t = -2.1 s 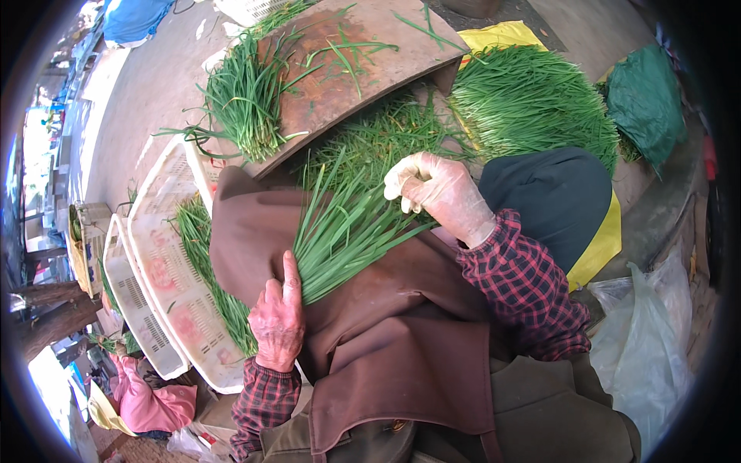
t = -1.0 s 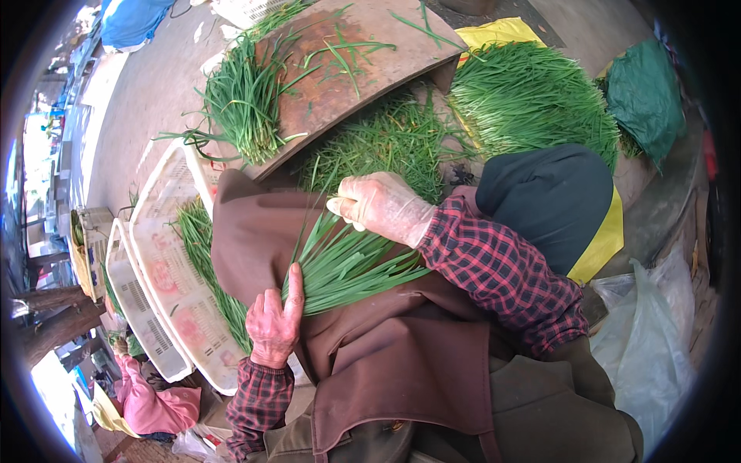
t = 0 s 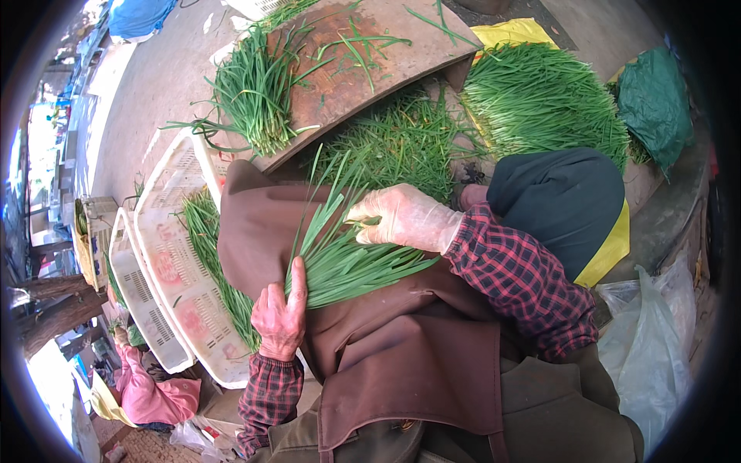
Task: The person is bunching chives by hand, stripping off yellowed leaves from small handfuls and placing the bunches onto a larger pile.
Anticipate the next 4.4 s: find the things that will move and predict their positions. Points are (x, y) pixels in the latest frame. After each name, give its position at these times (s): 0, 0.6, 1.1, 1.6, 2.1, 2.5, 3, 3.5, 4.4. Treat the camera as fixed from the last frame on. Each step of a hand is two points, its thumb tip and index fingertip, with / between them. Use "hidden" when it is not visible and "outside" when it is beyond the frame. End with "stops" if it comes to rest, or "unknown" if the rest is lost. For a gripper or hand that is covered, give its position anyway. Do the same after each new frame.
handful of green chives: (340, 258) (343, 260) (328, 256) (333, 268) (354, 279) (353, 280) (355, 282) (353, 278) (333, 258)
left hand: (286, 290)/(296, 258) (294, 289)/(302, 254) (274, 297)/(277, 263) (274, 301)/(279, 278) (292, 299)/(305, 280) (292, 300)/(306, 280) (293, 301)/(312, 284) (294, 298)/(309, 279) (277, 292)/(282, 263)
right hand: (362, 241)/(352, 218) (341, 228)/(338, 222) (432, 136)/(418, 137) (393, 183)/(387, 175) (372, 196)/(370, 201) (401, 152)/(399, 133) (358, 160)/(372, 166) (339, 169)/(350, 188) (356, 204)/(353, 208)

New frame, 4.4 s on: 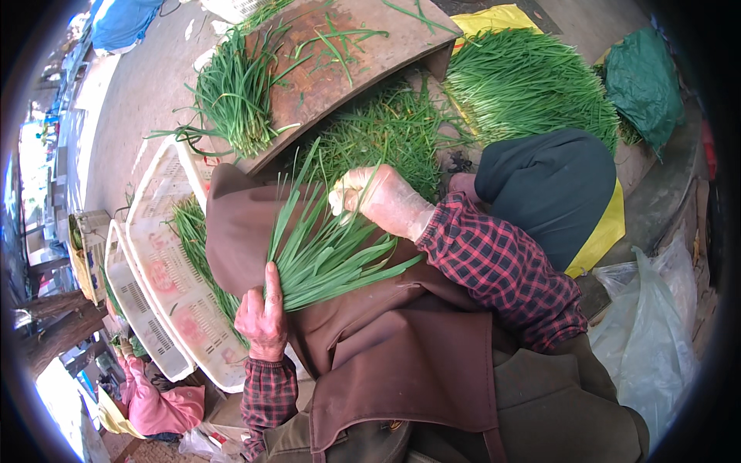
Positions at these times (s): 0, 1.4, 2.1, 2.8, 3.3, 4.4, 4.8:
left hand: (267, 293)/(269, 263) (321, 317)/(315, 328) (325, 310)/(321, 316) (329, 314)/(325, 313) (329, 311)/(327, 313) (329, 306)/(325, 312) (331, 302)/(324, 317)
right hand: (339, 199)/(337, 203) (412, 138)/(408, 133) (333, 252)/(340, 245) (340, 231)/(344, 201) (316, 247)/(323, 226) (348, 242)/(355, 253) (343, 235)/(350, 247)

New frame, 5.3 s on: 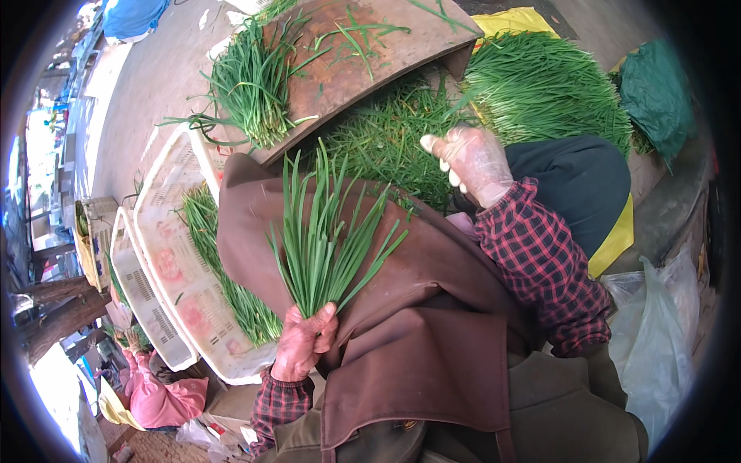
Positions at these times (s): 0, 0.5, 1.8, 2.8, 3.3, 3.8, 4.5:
handful of green chives: (321, 247) (322, 248) (323, 257) (322, 259) (320, 262) (320, 266) (317, 269)
left hand: (332, 306)/(327, 311) (343, 306)/(336, 310) (339, 311)/(335, 310) (336, 313)/(331, 314) (328, 321)/(325, 325) stops
right hand: (431, 151)/(434, 160) (345, 250)/(352, 228) (338, 225)/(339, 215) (333, 220)/(319, 195) (380, 151)/(380, 142) (344, 219)/(325, 191) (333, 241)/(314, 208)

